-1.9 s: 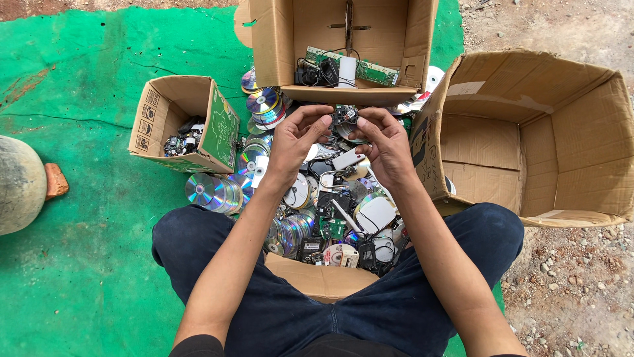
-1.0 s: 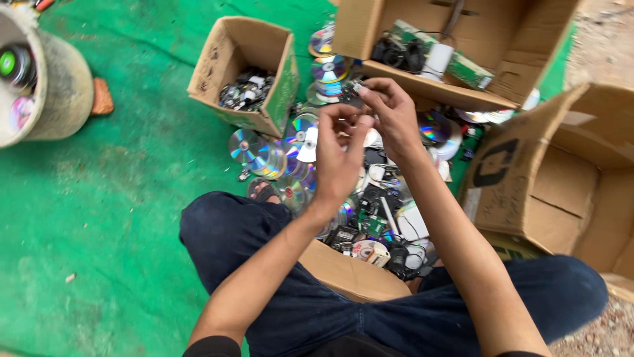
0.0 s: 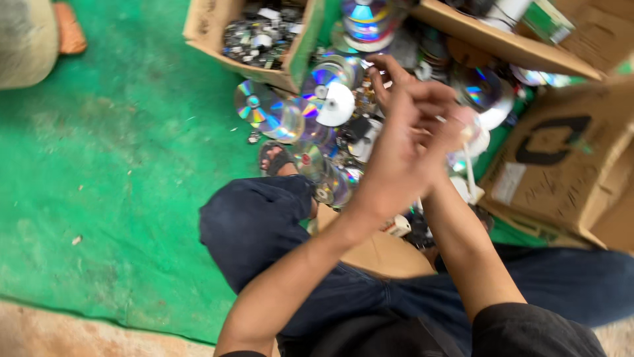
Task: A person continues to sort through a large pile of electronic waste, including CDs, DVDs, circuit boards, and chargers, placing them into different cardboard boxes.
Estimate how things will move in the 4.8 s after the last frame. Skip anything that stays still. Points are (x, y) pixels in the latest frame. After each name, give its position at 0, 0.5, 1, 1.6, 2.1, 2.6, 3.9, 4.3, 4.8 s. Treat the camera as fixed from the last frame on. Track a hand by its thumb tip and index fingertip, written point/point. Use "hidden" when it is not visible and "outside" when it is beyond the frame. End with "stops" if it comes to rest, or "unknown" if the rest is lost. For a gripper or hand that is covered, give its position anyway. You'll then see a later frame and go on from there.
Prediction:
small dark circuit module: hidden hidden hidden (436, 136) (547, 101) (568, 122) (581, 125) (599, 130) (599, 135)
left hand: (462, 119)/(449, 95) (574, 100)/(550, 80) (587, 83)/(565, 67) (563, 79)/(538, 66) (542, 82)/(525, 60) (567, 118)/(551, 98) (571, 125)/(557, 110) (593, 134)/(595, 107) (587, 137)/(592, 111)
right hand: (373, 67)/(367, 59) (451, 143)/(447, 140) (448, 148)/(446, 137) (434, 145)/(435, 136) (574, 98)/(558, 84) (589, 146)/(575, 125) (603, 141)/(598, 124) (618, 142)/(615, 124) (622, 140)/outside

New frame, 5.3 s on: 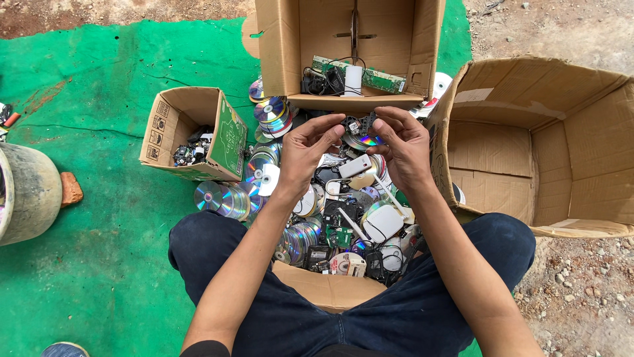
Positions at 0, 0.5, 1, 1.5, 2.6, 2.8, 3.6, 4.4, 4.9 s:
small dark circuit module: (359, 126) (356, 126) (350, 133) (336, 137) (184, 152) hidden hidden hidden hidden
black power adapter with cord: hidden hidden hidden hidden (287, 194) (287, 194) (287, 194) (287, 194) (299, 165)
left hand: (345, 128)/(341, 114) (343, 129)/(338, 114) (333, 136)/(330, 118) (319, 139)/(321, 135) (230, 130)/(246, 132) (229, 128)/(246, 130) (281, 110)/(277, 109) (299, 93)/(294, 95) (299, 84)/(294, 86)
right hand: (378, 123)/(380, 108) (374, 125)/(377, 110) (370, 129)/(370, 114) (350, 141)/(353, 130) (181, 148)/(183, 150) (187, 137)/(177, 135) (346, 174)/(344, 170) (299, 196)/(286, 173) (297, 176)/(301, 154)

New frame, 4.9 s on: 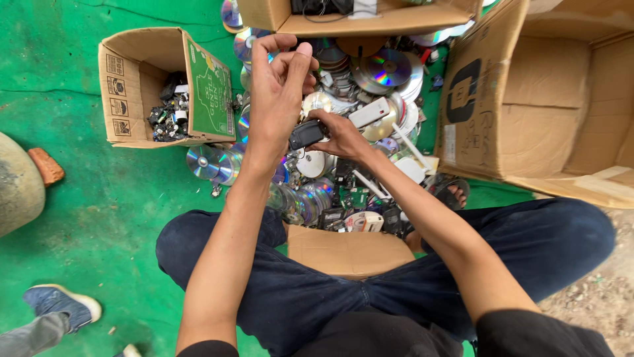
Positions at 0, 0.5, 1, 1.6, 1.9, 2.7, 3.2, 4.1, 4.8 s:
black power adapter with cord: (306, 134) (403, 124) (437, 162) (392, 123) (294, 68) (327, 92) (389, 144) (400, 168) (375, 141)
left hand: (304, 49)/(294, 47) (402, 165)/(390, 85) (419, 176)/(428, 123) (379, 136)/(384, 97) (300, 86)/(283, 49) (329, 108)/(311, 63) (385, 155)/(388, 116) (386, 175)/(407, 146) (372, 158)/(371, 117)
right hand: (306, 148)/(307, 120) (392, 148)/(434, 98) (409, 196)/(481, 169) (380, 194)/(399, 147) (389, 193)/(379, 169) (538, 132)/(516, 128) (431, 147)/(428, 127) (430, 137)/(412, 148) (404, 127)/(389, 111)

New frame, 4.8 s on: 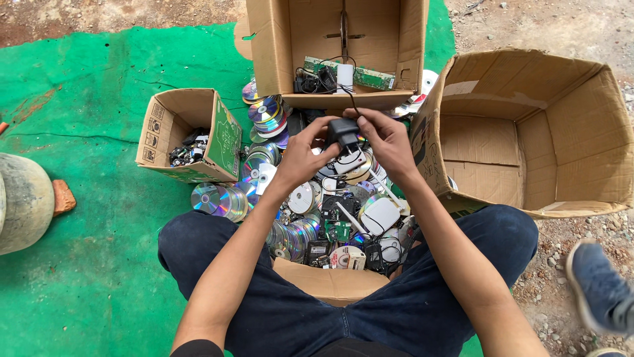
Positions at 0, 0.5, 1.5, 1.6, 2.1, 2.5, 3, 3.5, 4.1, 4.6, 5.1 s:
black power adapter with cord: (343, 132) (314, 125) (314, 80) stops
gold mini disc in clear sleeve: (305, 156) (305, 156) (305, 156) (305, 156) (305, 156) (311, 160) (300, 129) (325, 132) (334, 128) (335, 114) (354, 116)
left hand: (342, 147)/(340, 118) (315, 131)/(308, 116) (273, 109)/(263, 97) (273, 108)/(263, 97) (264, 104)/(252, 94) (253, 96)/(241, 83) (282, 121)/(271, 112) (308, 130)/(303, 128) (311, 123)/(314, 123) (319, 127)/(312, 114) (335, 130)/(330, 117)
right hand: (360, 118)/(349, 108) (316, 137)/(318, 107) (325, 93)/(311, 69) (324, 92)/(313, 60) (302, 144)/(315, 142) (310, 160)/(321, 156) (317, 132)/(319, 124) (348, 141)/(347, 134) (359, 127)/(360, 122) (356, 121)/(356, 111) (369, 121)/(369, 110)

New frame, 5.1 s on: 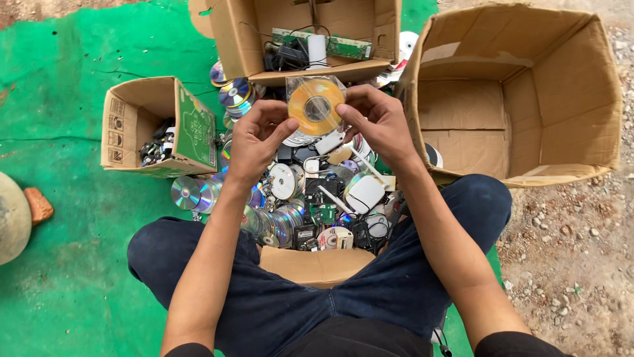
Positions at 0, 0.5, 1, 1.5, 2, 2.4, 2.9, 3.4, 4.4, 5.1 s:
gold mini disc in clear sleeve: (317, 107) (439, 106) (423, 157) (423, 157) (423, 157) (423, 157) (423, 157) (423, 157) (423, 157) hidden
white DVD with purple logo: (281, 181) (281, 181) (281, 181) (281, 181) (287, 164) (276, 125) (292, 113) (287, 118) (475, 63) (435, 158)
left hand: (301, 121)/(294, 106) (294, 116)/(293, 103) (280, 104)/(278, 94) (223, 105)/(222, 96) (177, 107)/(180, 99) (240, 111)/(229, 106) (269, 119)/(266, 108) (256, 116)/(255, 111) (308, 133)/(297, 110) (289, 115)/(281, 98)
right hand: (337, 109)/(337, 95) (451, 101)/(446, 94) (432, 120)/(428, 116) (294, 159)/(301, 154) (300, 160)/(302, 158) (303, 117)/(301, 112) (327, 122)/(325, 114) (331, 107)/(329, 109) (494, 57)/(499, 45) (443, 86)/(437, 77)

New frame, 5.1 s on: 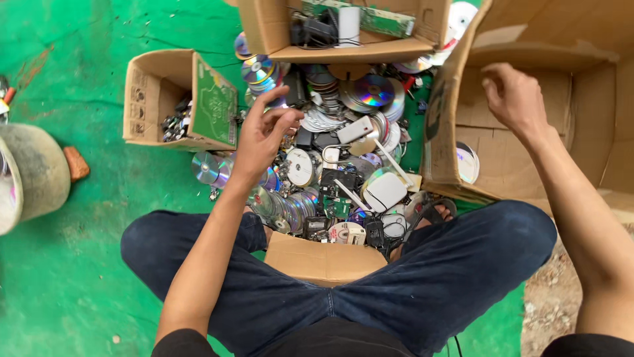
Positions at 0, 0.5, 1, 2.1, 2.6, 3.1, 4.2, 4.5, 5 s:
white DVD with blue logo: (298, 167) (298, 167) (310, 164) (315, 107) (314, 125) (487, 99) (459, 158) hidden hidden
left hand: (292, 113)/(288, 91) (218, 107)/(213, 83) (172, 108)/(172, 84) (280, 116)/(281, 105) (271, 126)/(261, 122) (319, 147)/(315, 114) (276, 99)/(268, 82) (228, 105)/(222, 90) (177, 127)/(176, 110)
right hand: (488, 82)/(483, 70) (304, 167)/(317, 154) (317, 156)/(323, 151) (343, 123)/(349, 108) (337, 131)/(350, 126) (518, 83)/(527, 67) (392, 90)/(383, 83) (306, 173)/(315, 153) (317, 154)/(322, 146)

